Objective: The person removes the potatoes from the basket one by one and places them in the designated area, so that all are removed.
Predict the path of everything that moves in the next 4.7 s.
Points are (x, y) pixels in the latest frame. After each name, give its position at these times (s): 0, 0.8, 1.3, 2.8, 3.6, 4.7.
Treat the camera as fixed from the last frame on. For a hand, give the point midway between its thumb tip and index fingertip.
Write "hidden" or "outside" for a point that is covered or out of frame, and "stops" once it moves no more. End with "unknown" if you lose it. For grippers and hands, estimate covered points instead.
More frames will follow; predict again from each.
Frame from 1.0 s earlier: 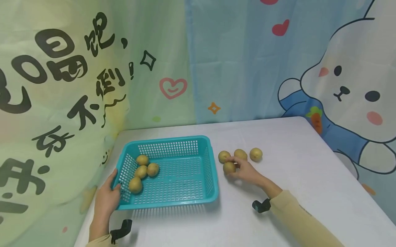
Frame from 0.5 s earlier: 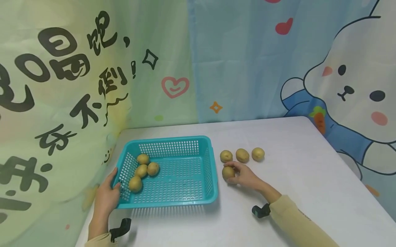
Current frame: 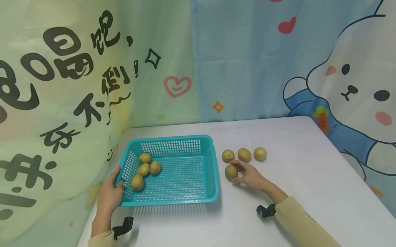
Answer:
right hand: (235, 170) (247, 154) (205, 150) (162, 163) (162, 171) (160, 173)

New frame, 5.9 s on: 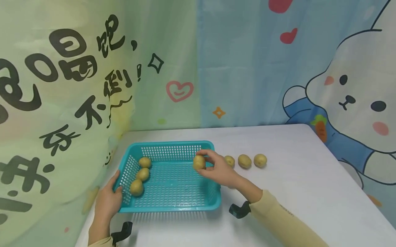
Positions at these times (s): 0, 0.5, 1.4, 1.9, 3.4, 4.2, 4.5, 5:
small yellow potato: (199, 163) (232, 169) (250, 180) (248, 179) stops
right hand: (202, 160) (235, 167) (252, 176) (251, 175) (262, 167) (193, 157) (180, 155) (170, 158)

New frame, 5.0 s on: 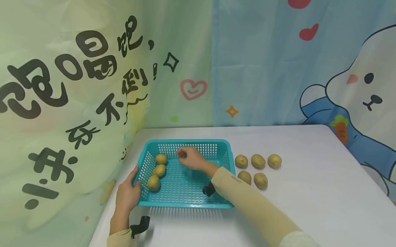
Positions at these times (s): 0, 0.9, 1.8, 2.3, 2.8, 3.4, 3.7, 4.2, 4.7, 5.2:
large yellow potato: (153, 183) (154, 183) (154, 195) (155, 195) (157, 195) (175, 186) (180, 186) (188, 181) (196, 162) (220, 155)
right hand: (183, 156) (160, 179) (159, 194) (159, 195) (162, 194) (179, 186) (184, 188) (191, 181) (198, 163) (221, 154)

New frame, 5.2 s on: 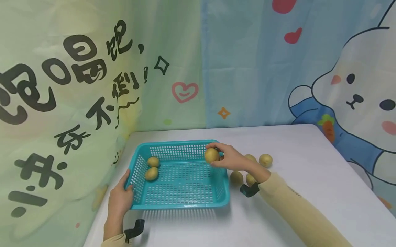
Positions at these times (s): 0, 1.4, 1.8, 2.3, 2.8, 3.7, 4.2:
large yellow potato: (212, 156) (272, 178) (271, 180) (271, 180) (270, 180) hidden hidden
right hand: (213, 155) (273, 175) (272, 177) (272, 176) (277, 178) (248, 155) (214, 146)

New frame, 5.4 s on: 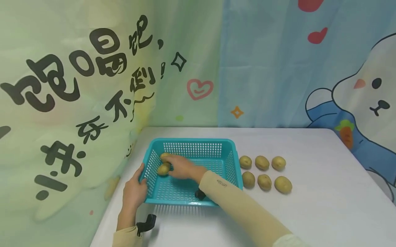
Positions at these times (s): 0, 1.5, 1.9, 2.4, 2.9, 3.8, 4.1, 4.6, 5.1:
oval yellow potato: (163, 169) (172, 180) (176, 177) (194, 160) (219, 162) (257, 188) (255, 198) stops
right hand: (171, 165) (176, 178) (180, 175) (195, 160) (220, 162) (256, 186) (254, 195) stops

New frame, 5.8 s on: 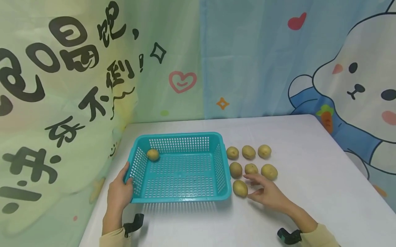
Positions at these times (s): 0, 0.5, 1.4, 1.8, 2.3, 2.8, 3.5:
small yellow potato: (153, 155) (153, 155) (153, 155) (153, 155) (151, 156) (149, 165) (149, 164)
right hand: (249, 184) (245, 163) (182, 154) (169, 153) (158, 157) (154, 165) (153, 164)

